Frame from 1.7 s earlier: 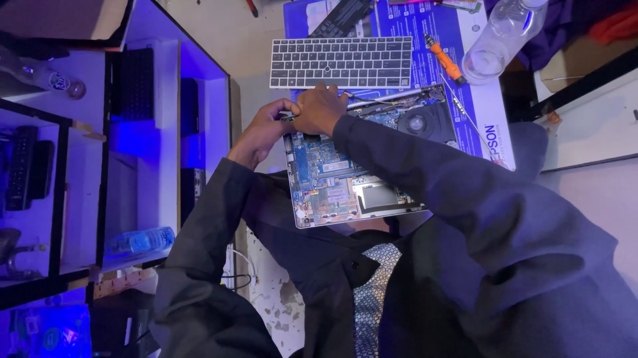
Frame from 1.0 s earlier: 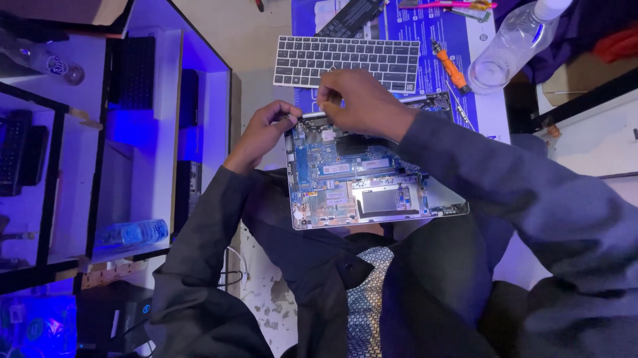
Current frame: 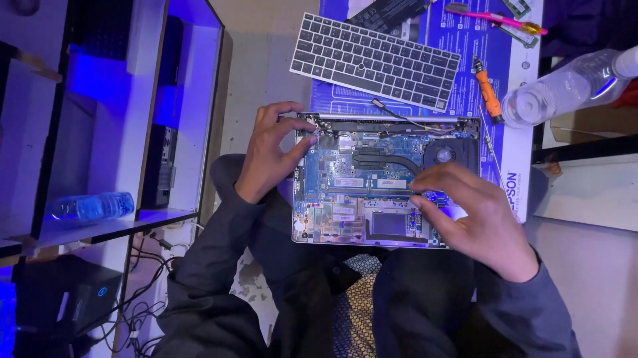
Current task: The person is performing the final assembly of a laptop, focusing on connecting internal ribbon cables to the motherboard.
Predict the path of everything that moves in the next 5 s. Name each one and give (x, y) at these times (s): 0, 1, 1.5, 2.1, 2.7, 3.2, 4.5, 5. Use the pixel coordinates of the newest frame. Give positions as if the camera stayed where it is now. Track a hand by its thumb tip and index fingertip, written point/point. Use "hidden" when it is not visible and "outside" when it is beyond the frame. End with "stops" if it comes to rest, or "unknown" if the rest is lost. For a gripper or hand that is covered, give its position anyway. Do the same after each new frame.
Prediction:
left hand: (314, 139)/(314, 130) (326, 131)/(330, 130) (338, 138)/(346, 133) (298, 124)/(304, 118) (310, 127)/(302, 130) (314, 132)/(295, 106) (298, 137)/(303, 129) (306, 131)/(306, 131)
right hand: (412, 204)/(413, 191) (383, 169)/(386, 164) (387, 164)/(390, 160) (392, 164)/(392, 164) (352, 157)/(355, 153) (319, 132)/(313, 128) (314, 131)/(318, 133) (311, 131)/(315, 130)

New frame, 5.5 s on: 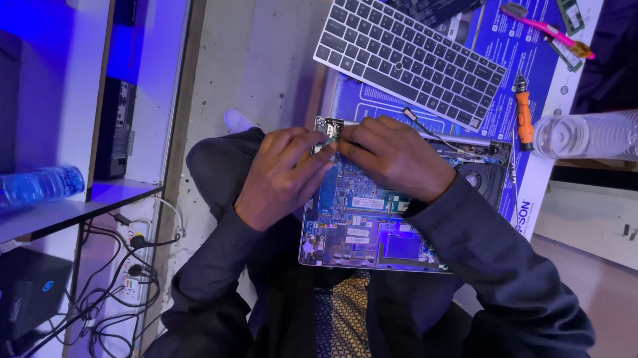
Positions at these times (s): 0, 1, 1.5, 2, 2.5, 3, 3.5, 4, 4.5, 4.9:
left hand: (330, 160)/(331, 154) (339, 179)/(336, 154) (341, 184)/(337, 152) (339, 187)/(339, 152) (332, 151)/(332, 141) (330, 146)/(331, 157) (337, 150)/(332, 149) (339, 154)/(335, 150) (337, 151)/(332, 148) (334, 152)/(330, 148)
right hand: (344, 149)/(343, 148) (339, 155)/(343, 151) (341, 160)/(346, 160) (342, 151)/(347, 150) (342, 151)/(353, 157) (412, 196)/(415, 178) (464, 264)/(471, 252) (464, 268)/(465, 261) (439, 232)/(441, 223) (368, 168)/(374, 160)

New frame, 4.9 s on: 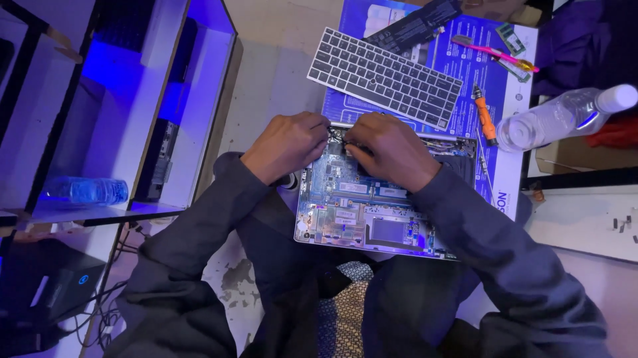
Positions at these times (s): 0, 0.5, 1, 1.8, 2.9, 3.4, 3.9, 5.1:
left hand: (322, 142)/(320, 140) (322, 141)/(318, 140) (319, 141)/(317, 142) (296, 159)/(295, 148) (293, 235)/(295, 201) (302, 229)/(302, 200) (297, 226)/(300, 198) (293, 224)/(299, 200)
right hand: (347, 150)/(351, 143) (396, 185)/(393, 174) (453, 215)/(458, 197) (493, 216)/(497, 215) (559, 229)/(500, 198) (552, 225)/(500, 198) (597, 227)/(526, 192) (542, 180)/(511, 187)

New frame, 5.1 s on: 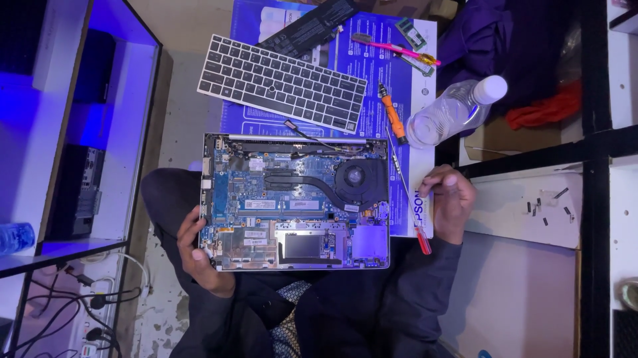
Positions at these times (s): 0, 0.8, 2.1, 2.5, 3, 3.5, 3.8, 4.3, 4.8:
black display cable with connector: (308, 137) (308, 137) (308, 137) (305, 134) (303, 140) (304, 144) (306, 153) (312, 147) (311, 148)
left hand: (191, 255)/(204, 225) (191, 253)/(204, 224) (182, 251)/(204, 220) (147, 212)/(171, 200) (263, 172)/(258, 170) (285, 195)/(286, 157) (290, 198)/(289, 156) (292, 195)/(288, 156) (290, 189)/(286, 156)
right hand: (453, 174)/(428, 184) (448, 214)/(445, 190) (308, 164)/(307, 153) (298, 157)/(302, 152) (298, 157)/(298, 156) (303, 164)/(299, 153) (310, 173)/(302, 157) (309, 165)/(301, 152) (311, 163)/(299, 151)

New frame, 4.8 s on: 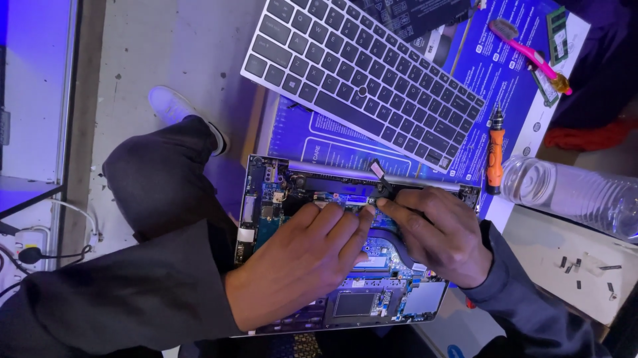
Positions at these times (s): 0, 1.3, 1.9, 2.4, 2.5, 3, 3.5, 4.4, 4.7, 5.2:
black display cable with connector: (384, 184) (376, 193) (378, 191) (388, 191) (385, 183) (422, 160) (484, 179) (412, 195) (402, 182) (402, 192)
left hand: (365, 258)/(366, 211) (362, 193)/(359, 193) (359, 191)/(354, 188) (372, 201)/(363, 190) (374, 201)/(366, 191) (375, 206)/(368, 198) (375, 213)/(379, 211) (378, 208)/(372, 208) (378, 202)/(371, 205) (387, 212)/(395, 214)
right hand: (394, 223)/(384, 205) (385, 216)/(373, 204) (389, 227)/(375, 210) (400, 196)/(396, 182) (398, 190)/(389, 173) (420, 181)/(427, 143) (491, 200)/(495, 170) (431, 225)/(436, 219) (422, 212)/(427, 209) (420, 217)/(422, 213)

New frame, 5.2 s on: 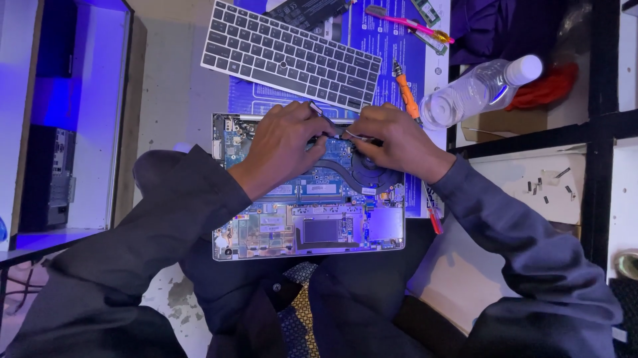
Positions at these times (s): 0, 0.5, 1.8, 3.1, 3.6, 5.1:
black display cable with connector: (332, 124) (332, 135) (338, 152) (345, 127) (402, 90) (332, 136)
left hand: (321, 137)/(326, 136) (319, 139)/(316, 145) (325, 155)/(317, 155) (323, 137)/(323, 130) (334, 137)/(340, 141) (298, 143)/(311, 146)
right hand: (353, 141)/(350, 135) (355, 145)/(353, 142) (351, 143)/(342, 141) (362, 123)/(353, 111) (395, 101)/(379, 99) (348, 135)/(346, 136)

